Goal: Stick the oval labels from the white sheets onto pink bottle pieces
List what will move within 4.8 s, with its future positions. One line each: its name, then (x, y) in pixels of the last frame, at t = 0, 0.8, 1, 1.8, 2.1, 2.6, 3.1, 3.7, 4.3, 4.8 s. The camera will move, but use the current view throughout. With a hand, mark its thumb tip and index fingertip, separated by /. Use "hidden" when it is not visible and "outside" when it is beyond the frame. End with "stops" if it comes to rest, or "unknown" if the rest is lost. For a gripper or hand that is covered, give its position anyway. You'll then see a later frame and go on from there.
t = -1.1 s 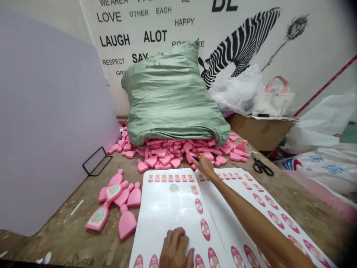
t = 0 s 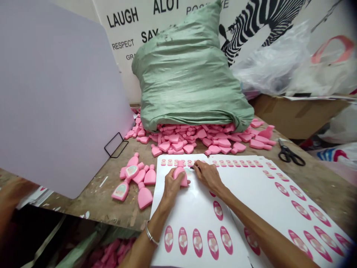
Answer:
black tweezers: (195, 168) (197, 171) (197, 169) (201, 162) (201, 175) (200, 175) (200, 175) (199, 165) (192, 158) (169, 145)
pink bottle piece: (181, 176) (180, 176) (180, 177) (178, 175) (182, 176) (182, 175) (180, 174) (182, 181) (148, 186) (134, 176)
green oval label: (188, 170) (188, 170) (188, 170) (191, 164) (184, 176) (182, 176) (181, 175) (180, 181) (149, 186) hidden
left hand: (186, 170)/(183, 171) (186, 170)/(183, 171) (185, 170)/(183, 171) (176, 166)/(180, 168) (174, 166)/(186, 170) (173, 166)/(186, 169) (182, 171)/(185, 168) (186, 182)/(187, 177) (154, 190)/(153, 179) (137, 176)/(133, 166)
right hand: (195, 165)/(195, 169) (195, 169)/(195, 171) (194, 168)/(195, 170) (197, 162)/(196, 162) (190, 172)/(186, 171) (188, 172)/(186, 170) (188, 173)/(185, 169) (193, 169)/(196, 161) (179, 158)/(183, 154) (167, 146)/(170, 145)

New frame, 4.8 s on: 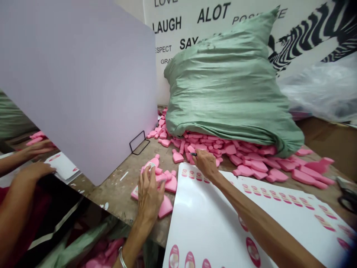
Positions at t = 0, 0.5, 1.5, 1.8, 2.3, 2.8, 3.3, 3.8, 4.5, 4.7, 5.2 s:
black tweezers: (194, 154) (282, 241) hidden hidden (329, 264) (238, 240) (240, 245) (237, 242) (258, 254) (251, 254) (246, 250)
white label sheet: (209, 222) (209, 222) hidden hidden outside stops
pink bottle piece: (158, 179) (166, 185) stops
pink bottle piece: (191, 153) (201, 225) (196, 229) (197, 229) (225, 249) (220, 247) (219, 246) (219, 246) (223, 248) (225, 250) (226, 250)
left hand: (163, 180)/(159, 168) (197, 216)/(198, 209) (196, 220)/(193, 218) (196, 221)/(194, 219) (221, 237)/(221, 234) (220, 238)/(218, 238) (218, 237)/(216, 231) (218, 237)/(216, 231) (204, 221)/(218, 227) (204, 222)/(220, 227) (220, 239)/(220, 227)
right hand: (195, 155)/(197, 154) (255, 237)/(263, 230) unknown

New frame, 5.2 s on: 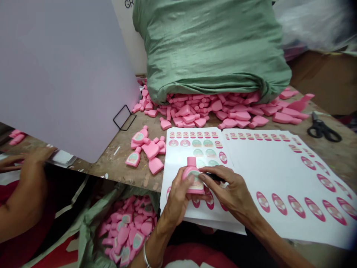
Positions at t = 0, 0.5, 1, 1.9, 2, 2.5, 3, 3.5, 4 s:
black tweezers: (215, 177) (222, 153) (205, 118) (249, 155) (244, 162) (231, 176) (231, 176) (232, 179) (238, 181)
pink bottle piece: (193, 178) (189, 186) (142, 142) (141, 137) stops
pink bottle piece: hidden hidden (200, 121) (205, 175) (199, 172) (210, 181) stops
green oval label: (195, 179) (190, 189) hidden hidden hidden hidden hidden hidden hidden
left hand: (193, 174)/(196, 168) (194, 188)/(196, 177) (150, 157)/(152, 143) (215, 167)/(219, 170) (206, 165)/(209, 170) (219, 176)/(215, 174) (218, 176)/(215, 175) (215, 176)/(215, 175) (211, 174)/(213, 172)
right hand: (202, 175)/(199, 171) (207, 153)/(207, 150) (202, 120)/(204, 116) (243, 167)/(235, 153) (243, 162)/(238, 160) (230, 175)/(229, 177) (231, 176)/(229, 178) (228, 178)/(230, 178) (226, 178)/(232, 181)

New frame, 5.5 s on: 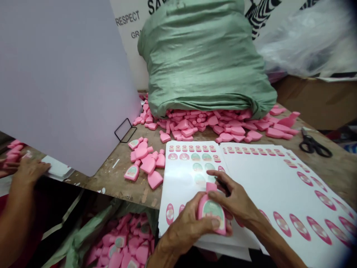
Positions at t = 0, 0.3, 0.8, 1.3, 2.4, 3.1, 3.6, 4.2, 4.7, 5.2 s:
black tweezers: (221, 185) (212, 149) (196, 130) (234, 168) (225, 177) (227, 177) (227, 180) (232, 186) (223, 183) (221, 182)
pink bottle piece: (212, 212) (156, 179) (142, 167) (139, 179) stops
pink bottle piece: hidden hidden (188, 132) (191, 182) (206, 182) (207, 182) (206, 181) (204, 181) (202, 180) (201, 179)
green oval label: (214, 214) (159, 180) (141, 170) (137, 179) stops
green oval label: (213, 179) (213, 179) (213, 179) (213, 179) (213, 179) (213, 179) (215, 180) (210, 182) (203, 182) (203, 181)
left hand: (222, 222)/(220, 202) (164, 178)/(159, 173) (149, 159)/(140, 150) (200, 177)/(201, 180) (211, 175)/(211, 178) (211, 175)/(211, 177) (211, 174)/(210, 177) (194, 170)/(209, 172) (191, 169)/(207, 171) (207, 178)/(209, 174)
right hand: (208, 191)/(209, 171) (202, 150)/(204, 146) (198, 131)/(195, 129) (225, 174)/(222, 157) (221, 176)/(222, 179) (224, 176)/(223, 178) (220, 178)/(224, 179) (219, 180)/(214, 175) (212, 180)/(208, 175) (211, 180)/(207, 175)

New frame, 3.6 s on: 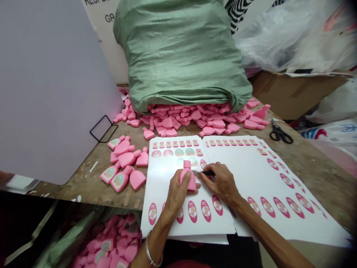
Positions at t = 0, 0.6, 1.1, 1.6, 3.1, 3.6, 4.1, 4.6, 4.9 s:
black tweezers: (208, 173) (211, 180) (203, 178) (200, 177) (209, 144) (195, 169) (194, 172) (196, 173) (204, 171)
pink bottle piece: (187, 177) (184, 177) (183, 177) (182, 176) (128, 170) stops
pink bottle piece: hidden hidden hidden hidden (194, 157) (171, 182) (175, 181) (174, 180) (171, 180)
green oval label: (197, 174) (191, 177) (184, 178) (183, 178) (127, 170) stops
left hand: (191, 170)/(192, 172) (173, 168)/(189, 168) (171, 168)/(188, 167) (186, 175)/(189, 170) (166, 165)/(160, 151) (168, 172)/(175, 172) (179, 176)/(177, 174) (177, 175)/(176, 171) (164, 171)/(173, 171)
right hand: (201, 172)/(205, 172) (198, 175)/(194, 170) (192, 176)/(189, 171) (191, 176)/(188, 171) (195, 143)/(199, 145) (194, 167)/(195, 169) (190, 171)/(192, 174) (188, 173)/(192, 174) (191, 169)/(193, 168)

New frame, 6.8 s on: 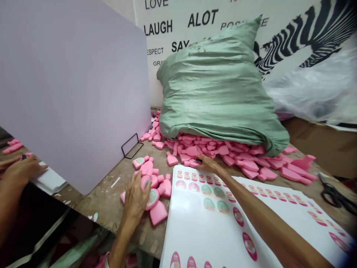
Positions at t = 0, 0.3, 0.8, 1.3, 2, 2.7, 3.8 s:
black tweezers: (199, 159) (206, 158) (234, 215) (222, 203) (224, 204) (224, 203) (223, 200)
pink bottle piece: (144, 181) (135, 186) stops
pink bottle piece: (194, 162) (196, 159) (199, 217) (208, 209) (206, 209) stops
left hand: (148, 180)/(143, 170) (164, 182)/(163, 174) (202, 207)/(202, 206) (213, 200)/(210, 202) (210, 199)/(208, 201) stops
right hand: (195, 165)/(194, 158) (197, 161)/(202, 160) (226, 214)/(223, 209) (221, 201)/(220, 202) (220, 201)/(221, 204) (221, 201)/(220, 203) (220, 199)/(219, 200)

